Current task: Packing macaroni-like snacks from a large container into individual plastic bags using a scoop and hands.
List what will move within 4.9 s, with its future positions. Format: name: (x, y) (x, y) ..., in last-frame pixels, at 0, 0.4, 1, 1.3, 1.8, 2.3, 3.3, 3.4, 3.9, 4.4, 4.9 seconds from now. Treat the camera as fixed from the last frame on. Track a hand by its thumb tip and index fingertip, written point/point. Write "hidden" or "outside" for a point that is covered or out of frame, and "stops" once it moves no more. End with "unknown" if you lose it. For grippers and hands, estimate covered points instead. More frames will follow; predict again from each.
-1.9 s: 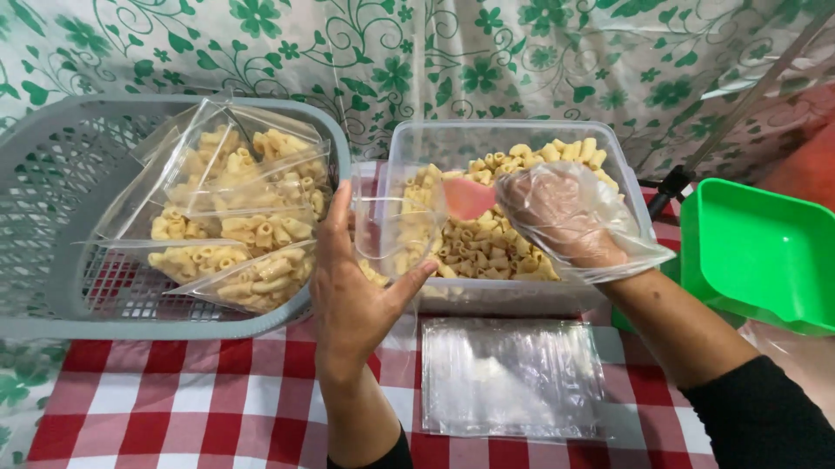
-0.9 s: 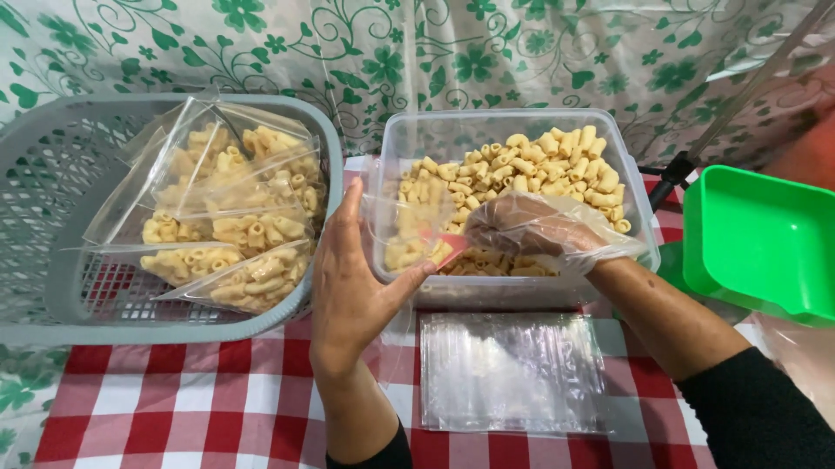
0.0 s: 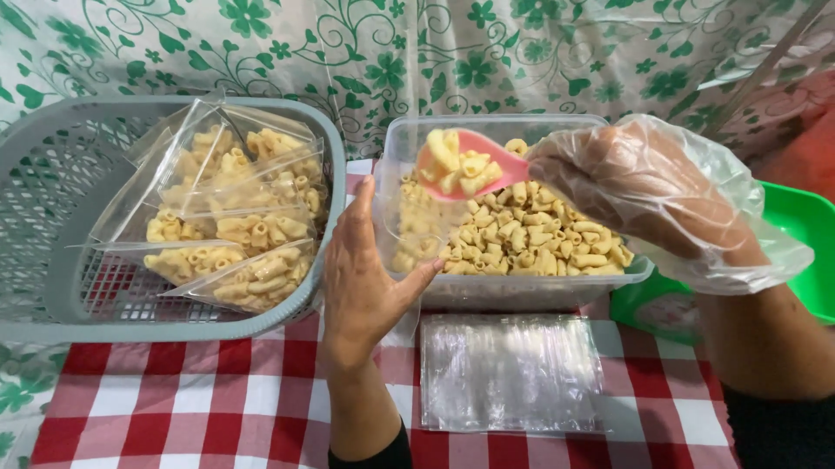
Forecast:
pink plastic scoop: (485, 165) (459, 195) (462, 182) (441, 206) (454, 237) (456, 242) (479, 145) (471, 145) (434, 160) (460, 186) (452, 242)
clear zip bag of macaroni snacks: (407, 245) (410, 245) (396, 243) (400, 239) (408, 245) (400, 245) (395, 243) (394, 244) (394, 239) (381, 240) (390, 237)
left hand: (444, 262)/(368, 179) (452, 262)/(375, 180) (432, 255)/(352, 177) (433, 257)/(360, 177) (443, 272)/(365, 179) (436, 264)/(355, 174) (429, 259)/(346, 177) (430, 260)/(345, 176) (431, 257)/(340, 174) (422, 252)/(329, 174) (426, 250)/(344, 175)
right hand: (570, 164)/(553, 140) (539, 219)/(508, 189) (499, 174)/(506, 170) (459, 186)/(478, 209) (473, 207)/(479, 222) (480, 221)/(473, 230) (589, 154)/(526, 152) (530, 139)/(512, 146) (538, 146)/(496, 143) (485, 164)/(507, 194) (491, 199)/(497, 208)

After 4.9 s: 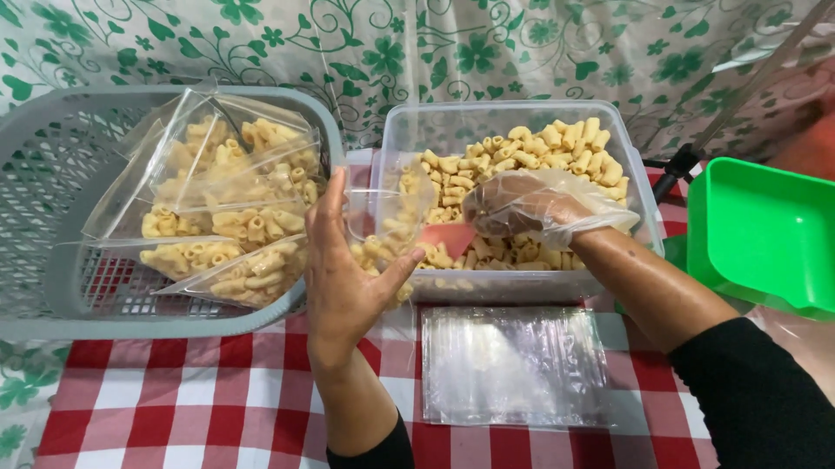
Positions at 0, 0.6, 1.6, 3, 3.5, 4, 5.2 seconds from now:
pink plastic scoop: (454, 237) (455, 232) (478, 150) (440, 209) (437, 228) (449, 238) (480, 136)
left hand: (425, 250)/(339, 172) (425, 250)/(342, 172) (425, 254)/(334, 174) (419, 245)/(312, 175) (421, 244)/(317, 172) (422, 246)/(321, 173) (439, 261)/(342, 180)
right hand: (495, 193)/(500, 202) (499, 209)/(494, 216) (524, 142)/(510, 147) (483, 179)/(503, 197) (462, 213)/(470, 217) (478, 213)/(478, 215) (535, 133)/(525, 136)

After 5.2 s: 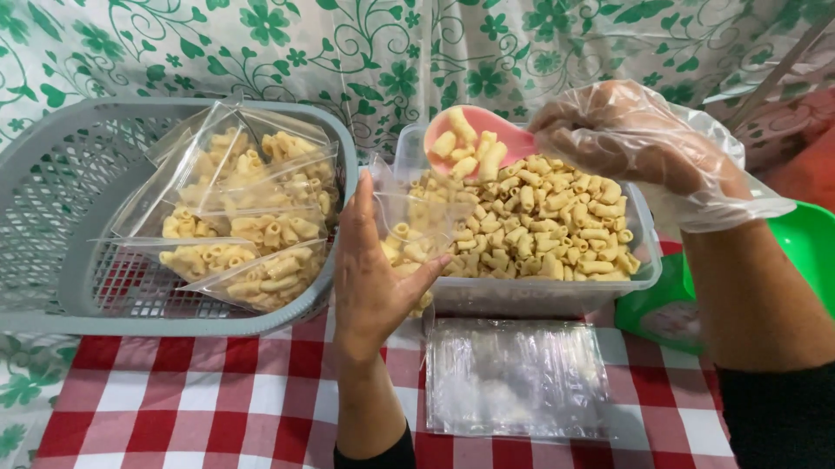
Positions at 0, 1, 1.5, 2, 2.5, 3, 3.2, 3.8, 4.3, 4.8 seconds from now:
pink plastic scoop: (492, 142) (475, 164) (459, 236) (466, 246) (455, 258) (461, 252) (462, 247) (466, 210) (490, 139) (450, 185)
clear zip bag of macaroni snacks: (410, 240) (379, 250) (394, 247) (402, 250) (403, 253) (404, 250) (404, 252) (403, 254) (406, 254) (411, 248)
left hand: (451, 256)/(365, 176) (408, 237)/(309, 182) (432, 245)/(332, 174) (442, 255)/(352, 173) (441, 253)/(355, 174) (440, 252)/(359, 175) (439, 252)/(358, 176) (440, 254)/(357, 175) (447, 259)/(361, 175) (452, 266)/(365, 176)
right hand: (544, 138)/(533, 143) (529, 154)/(522, 152) (549, 208)/(512, 191) (544, 224)/(525, 199) (536, 240)/(530, 221) (508, 230)/(503, 221) (501, 225)/(494, 224) (498, 206)/(490, 211) (559, 139)/(520, 146) (551, 175)/(503, 157)

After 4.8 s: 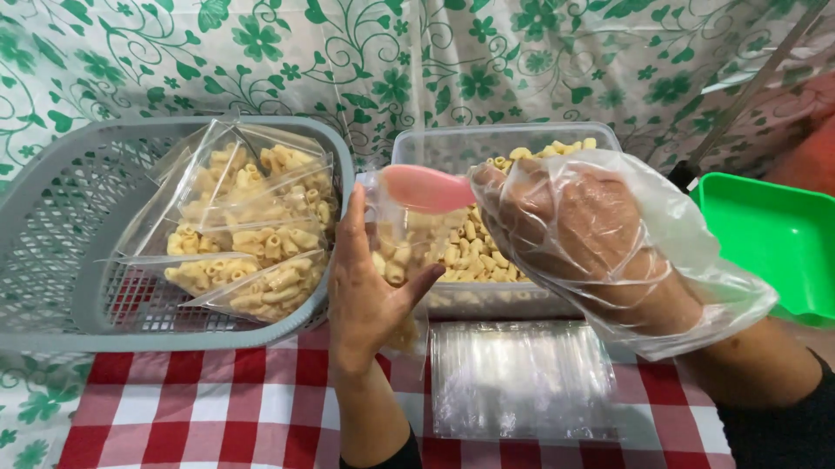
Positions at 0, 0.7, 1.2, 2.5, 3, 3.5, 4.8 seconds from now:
pink plastic scoop: (441, 190) (435, 226) (443, 252) (466, 172) (447, 158) (470, 135) (545, 272)
clear zip bag of macaroni snacks: (404, 254) (373, 258) (380, 257) (384, 259) (395, 260) (386, 260) (509, 301)
left hand: (445, 271)/(356, 185) (406, 254)/(305, 192) (412, 249)/(317, 189) (422, 257)/(327, 189) (435, 266)/(334, 189) (425, 263)/(318, 190) (485, 314)/(436, 242)
right hand: (541, 175)/(492, 159) (492, 206)/(499, 192) (474, 238)/(469, 239) (491, 171)/(489, 184) (511, 137)/(486, 141) (542, 137)/(538, 148) (549, 300)/(508, 270)

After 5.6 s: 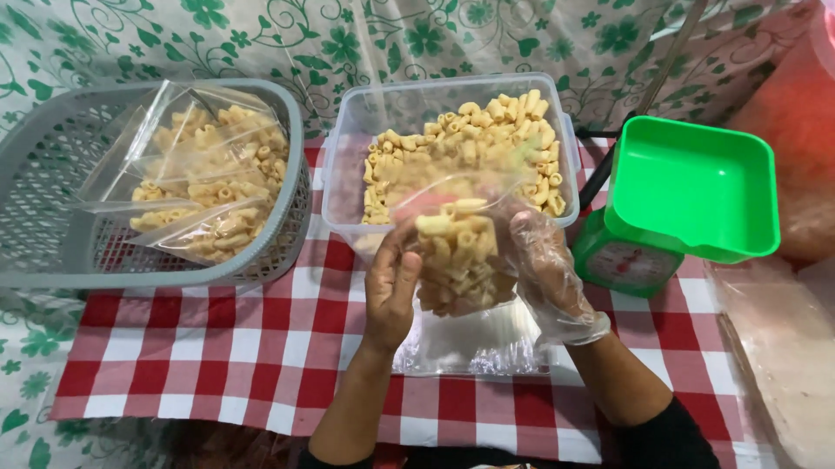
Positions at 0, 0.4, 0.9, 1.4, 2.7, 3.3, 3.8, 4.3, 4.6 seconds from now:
clear zip bag of macaroni snacks: (459, 244) (467, 239) (469, 233) (467, 231) (462, 229) (468, 236) (444, 268) (429, 266) (438, 272)
left hand: (412, 258)/(422, 220) (424, 315)/(429, 291) (448, 320)/(437, 308) (437, 317)/(438, 305) (440, 304)/(436, 295) (442, 331)/(432, 333) (474, 315)/(391, 242) (441, 301)/(359, 249) (477, 324)/(382, 253)
right hand: (504, 225)/(485, 244) (533, 191)/(511, 240) (534, 197)/(503, 187) (531, 197)/(492, 182) (529, 205)/(500, 190) (528, 202)/(489, 190) (476, 250)/(465, 238) (476, 240)/(452, 212) (468, 248)/(451, 239)

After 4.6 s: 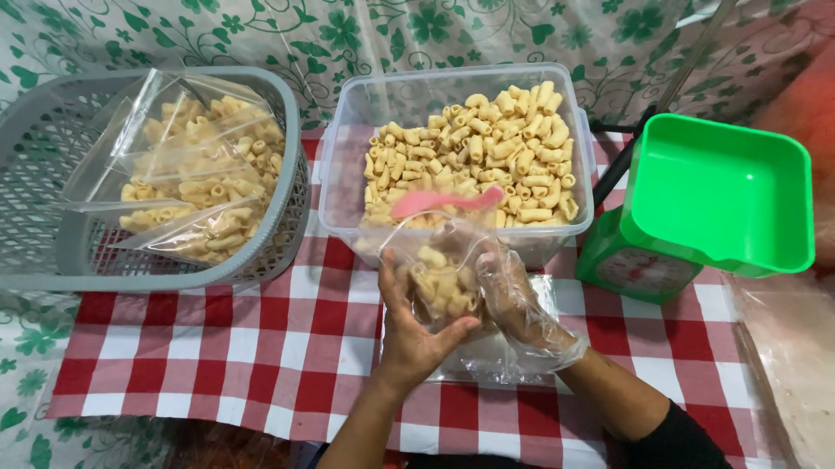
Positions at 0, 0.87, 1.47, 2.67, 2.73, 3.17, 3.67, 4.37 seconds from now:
pink plastic scoop: (441, 201) (441, 201) (413, 205) (401, 217) (398, 216) (399, 215) (401, 197) (347, 220)
clear zip bag of macaroni snacks: (441, 276) (409, 279) (335, 290) (333, 290) (334, 289) (333, 288) (333, 289) (335, 278)
left hand: (481, 331)/(383, 254) (453, 328)/(348, 261) (373, 299)/(263, 272) (365, 299)/(279, 259) (364, 299)/(277, 257) (364, 296)/(277, 255) (365, 294)/(280, 246) (368, 294)/(282, 244)
right hand: (473, 253)/(455, 241) (430, 294)/(437, 295) (443, 196)/(448, 191) (424, 216)/(441, 202) (426, 218)/(443, 208) (434, 201)/(442, 208) (450, 186)/(463, 201) (448, 223)/(463, 232)

